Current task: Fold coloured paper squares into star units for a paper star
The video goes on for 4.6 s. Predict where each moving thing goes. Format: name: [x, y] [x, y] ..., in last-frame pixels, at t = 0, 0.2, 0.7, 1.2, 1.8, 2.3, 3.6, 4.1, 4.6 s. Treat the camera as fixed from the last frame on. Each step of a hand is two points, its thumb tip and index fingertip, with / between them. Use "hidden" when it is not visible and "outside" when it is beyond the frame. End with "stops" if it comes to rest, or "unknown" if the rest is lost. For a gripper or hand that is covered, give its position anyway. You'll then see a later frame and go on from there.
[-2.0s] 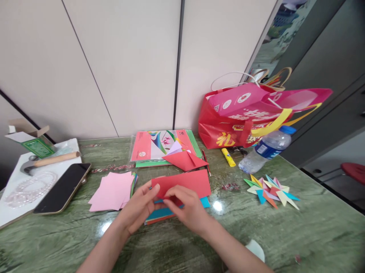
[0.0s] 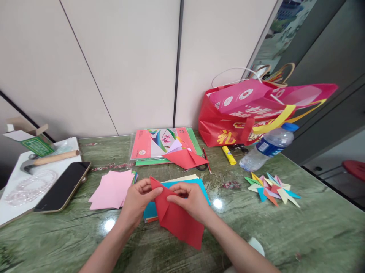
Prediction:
left hand: [165, 188]/[161, 186] [165, 188]/[161, 187] [164, 188]/[160, 187] [164, 188]/[160, 187] [155, 182]/[157, 178] [156, 182]/[157, 182] [153, 182]/[155, 182] [156, 185]/[157, 185] [162, 188]/[166, 186]

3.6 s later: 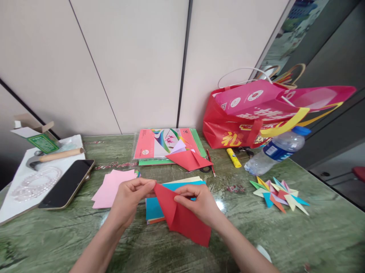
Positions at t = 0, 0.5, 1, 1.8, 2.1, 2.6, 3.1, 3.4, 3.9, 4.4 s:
red paper sheet: [184, 215] [184, 215] [185, 216] [185, 214] [184, 213] [183, 210] [186, 209] [185, 202] [182, 212] [182, 211]
left hand: [157, 183]/[159, 183] [160, 186]/[161, 186] [166, 189]/[170, 188] [166, 190]/[167, 191] [168, 190]/[169, 192] [178, 198]/[176, 201] [178, 198]/[176, 204] [177, 197]/[174, 207] [176, 198]/[177, 203] [175, 197]/[175, 202]
right hand: [174, 198]/[173, 198] [175, 198]/[174, 197] [175, 198]/[174, 197] [174, 199]/[173, 195] [175, 197]/[175, 195] [177, 191]/[178, 189] [181, 187]/[181, 184] [184, 184]/[184, 181] [179, 190]/[179, 187] [177, 193]/[178, 190]

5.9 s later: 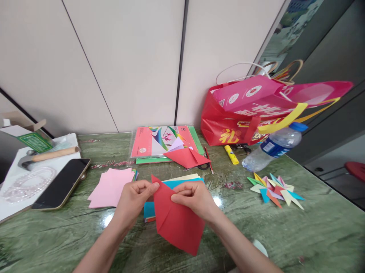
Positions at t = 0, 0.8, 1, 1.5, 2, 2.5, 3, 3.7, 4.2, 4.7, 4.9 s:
red paper sheet: [177, 217] [177, 220] [177, 221] [177, 208] [174, 202] [163, 236] [158, 237] [165, 229] [179, 212] [180, 203] [183, 198]
left hand: [160, 186]/[158, 195] [156, 181]/[157, 191] [155, 180]/[157, 189] [166, 184]/[171, 193] [169, 189]/[173, 196] [172, 207]/[160, 222] [168, 204]/[154, 219] [172, 194]/[172, 204] [168, 196]/[173, 198] [162, 195]/[164, 198] [162, 185]/[163, 184]
right hand: [171, 198]/[173, 196] [170, 200]/[171, 199] [170, 201]/[170, 199] [176, 187]/[176, 184] [178, 184]/[179, 179] [171, 200]/[174, 175] [180, 190]/[183, 174] [173, 194]/[176, 192] [185, 181]/[186, 179] [191, 174]/[193, 171] [190, 175]/[192, 171]

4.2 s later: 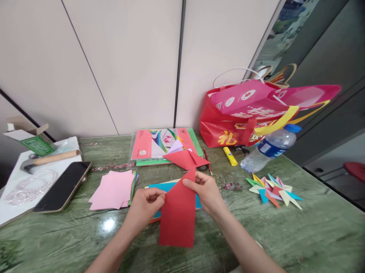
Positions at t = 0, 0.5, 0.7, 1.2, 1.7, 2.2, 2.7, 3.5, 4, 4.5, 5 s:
red paper sheet: [179, 212] [179, 203] [182, 198] [173, 214] [151, 185] [160, 179] [159, 202] [160, 223] [163, 222] [166, 219] [167, 219]
left hand: [167, 197]/[173, 199] [162, 196]/[164, 198] [162, 186]/[163, 185] [169, 189]/[173, 195] [138, 173]/[138, 171] [158, 182]/[157, 172] [132, 171]/[150, 181] [172, 203]/[158, 212] [174, 204]/[163, 212] [174, 202]/[174, 207] [174, 203]/[174, 209]
right hand: [184, 181]/[185, 179] [190, 175]/[192, 171] [189, 175]/[191, 172] [184, 177]/[181, 175] [171, 207]/[166, 195] [181, 183]/[187, 177] [179, 190]/[182, 172] [171, 196]/[174, 188] [175, 189]/[177, 183] stops

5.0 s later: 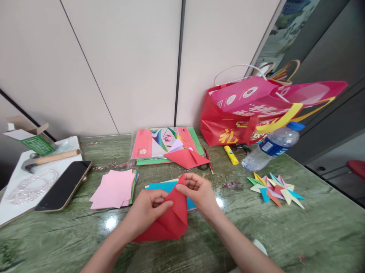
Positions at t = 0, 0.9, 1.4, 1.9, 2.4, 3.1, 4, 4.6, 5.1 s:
red paper sheet: [167, 218] [168, 217] [167, 218] [168, 220] [169, 221] [168, 220] [167, 221] [164, 217] [162, 212]
left hand: [174, 202]/[175, 209] [176, 204]/[176, 206] [175, 204]/[175, 206] [176, 205]/[177, 207] [177, 204]/[177, 208] [175, 204]/[173, 209] [175, 203]/[170, 213] [173, 196]/[169, 204] [168, 189]/[164, 196]
right hand: [176, 187]/[179, 181] [184, 179]/[182, 177] [186, 178]/[184, 176] [186, 177]/[185, 174] [185, 177]/[187, 175] [184, 182]/[186, 172] [188, 180]/[187, 179] [176, 196]/[176, 194] [176, 195]/[176, 195]

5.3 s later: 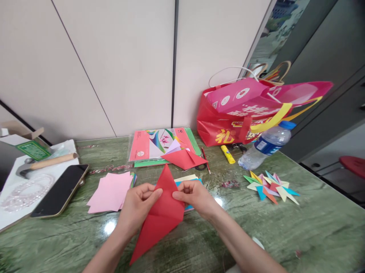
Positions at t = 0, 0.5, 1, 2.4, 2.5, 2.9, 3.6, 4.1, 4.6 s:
red paper sheet: [161, 214] [166, 214] [168, 220] [171, 223] [171, 224] [168, 217] [177, 232] [162, 212] [173, 212]
left hand: [165, 190]/[162, 196] [170, 194]/[165, 202] [173, 198]/[167, 206] [178, 202]/[171, 208] [178, 203]/[171, 209] [173, 197]/[167, 204] [171, 194]/[169, 200] [154, 181]/[152, 185] [155, 186]/[153, 186]
right hand: [173, 195]/[177, 196] [174, 187]/[175, 192] [176, 184]/[178, 189] [179, 176]/[179, 183] [179, 176]/[180, 183] [175, 182]/[175, 183] [172, 197]/[171, 202] [173, 193]/[173, 195] [173, 191]/[170, 191]

